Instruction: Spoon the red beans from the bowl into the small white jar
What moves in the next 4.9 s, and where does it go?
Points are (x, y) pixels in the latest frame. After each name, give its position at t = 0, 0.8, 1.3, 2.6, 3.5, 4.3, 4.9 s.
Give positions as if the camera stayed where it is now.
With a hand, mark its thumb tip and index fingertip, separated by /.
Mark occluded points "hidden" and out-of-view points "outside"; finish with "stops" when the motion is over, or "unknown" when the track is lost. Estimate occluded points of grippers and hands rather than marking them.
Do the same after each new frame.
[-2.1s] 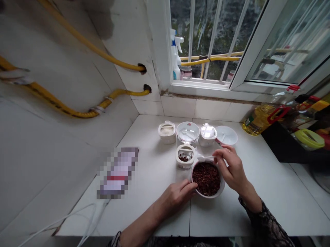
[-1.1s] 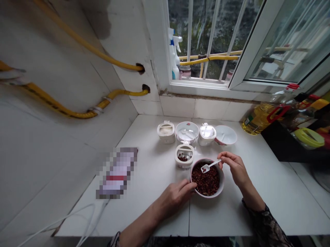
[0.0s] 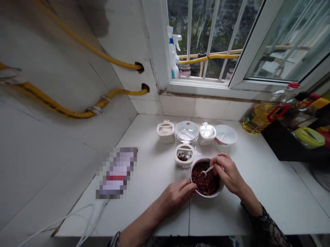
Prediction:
small white plastic spoon: (208, 170) (210, 168) (202, 151) (210, 167) (194, 152) (208, 166) (208, 164)
right hand: (216, 163)/(212, 168) (220, 159)/(216, 164) (215, 154)/(209, 153) (220, 158)/(217, 162) (213, 159)/(204, 160) (219, 158)/(216, 162) (220, 156)/(216, 159)

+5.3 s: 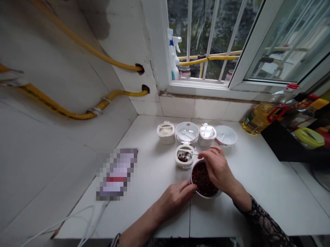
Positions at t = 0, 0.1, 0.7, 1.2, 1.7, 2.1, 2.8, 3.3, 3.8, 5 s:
small white plastic spoon: (192, 154) (190, 155) (208, 172) (211, 169) (211, 169) (211, 169) (192, 156) (206, 169) (210, 169) (206, 169)
right hand: (207, 158)/(199, 159) (207, 160)/(198, 161) (217, 163)/(212, 169) (221, 161)/(217, 165) (222, 161)/(216, 165) (221, 160)/(217, 165) (209, 160)/(200, 159) (215, 164)/(210, 168) (220, 159)/(217, 164) (215, 163)/(211, 167)

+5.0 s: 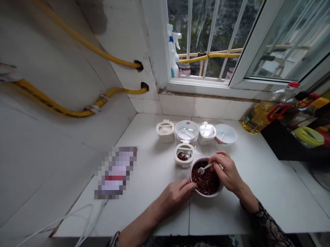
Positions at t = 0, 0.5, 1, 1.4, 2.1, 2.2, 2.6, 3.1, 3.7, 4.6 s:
small white plastic spoon: (205, 168) (208, 167) (208, 167) (205, 159) (213, 165) (208, 168) (210, 168) (209, 168) (205, 171) (206, 171)
right hand: (215, 162)/(210, 166) (217, 159)/(214, 162) (218, 157)/(215, 160) (219, 153)/(215, 155) (222, 160)/(217, 164) (217, 163)/(214, 167) (218, 160)/(214, 165) (219, 159)/(214, 163) (215, 162)/(210, 166) (216, 163)/(212, 165)

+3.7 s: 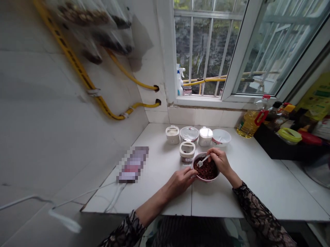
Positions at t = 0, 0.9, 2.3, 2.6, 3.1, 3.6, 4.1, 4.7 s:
small white plastic spoon: (204, 161) (204, 161) (203, 158) (205, 158) (205, 159) (205, 158) (192, 150) (204, 160)
right hand: (211, 153)/(208, 157) (211, 153)/(209, 156) (210, 153)/(206, 157) (212, 152)/(209, 156) (211, 153)/(208, 156) (214, 151)/(211, 153) (203, 149)/(198, 151) (211, 153)/(207, 156)

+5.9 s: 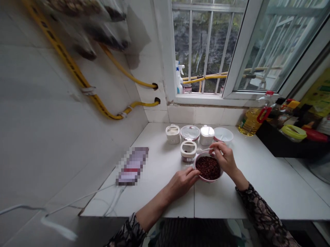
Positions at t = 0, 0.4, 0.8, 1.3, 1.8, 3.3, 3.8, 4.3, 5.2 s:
small white plastic spoon: (205, 150) (204, 159) (207, 157) (205, 159) (207, 157) (208, 158) (207, 154) (193, 147) (206, 157)
right hand: (214, 147)/(209, 149) (212, 153)/(207, 156) (215, 150)/(212, 152) (214, 151)/(210, 154) (216, 150)/(213, 152) (215, 150)/(212, 154) (216, 148)/(213, 149) (206, 150)/(199, 150) (213, 151)/(210, 154)

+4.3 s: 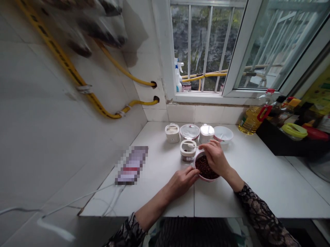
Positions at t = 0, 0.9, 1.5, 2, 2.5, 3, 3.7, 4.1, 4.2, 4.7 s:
small white plastic spoon: (193, 146) (206, 156) (206, 158) (200, 144) (206, 152) (207, 159) (208, 156) (206, 159) (206, 158) (207, 155)
right hand: (206, 149)/(199, 149) (213, 150)/(210, 153) (214, 151)/(211, 153) (212, 143)/(208, 143) (216, 146)/(211, 148) (214, 151)/(210, 155) (216, 149)/(213, 151) (213, 152)/(209, 156) (214, 151)/(210, 154) (216, 148)/(213, 150)

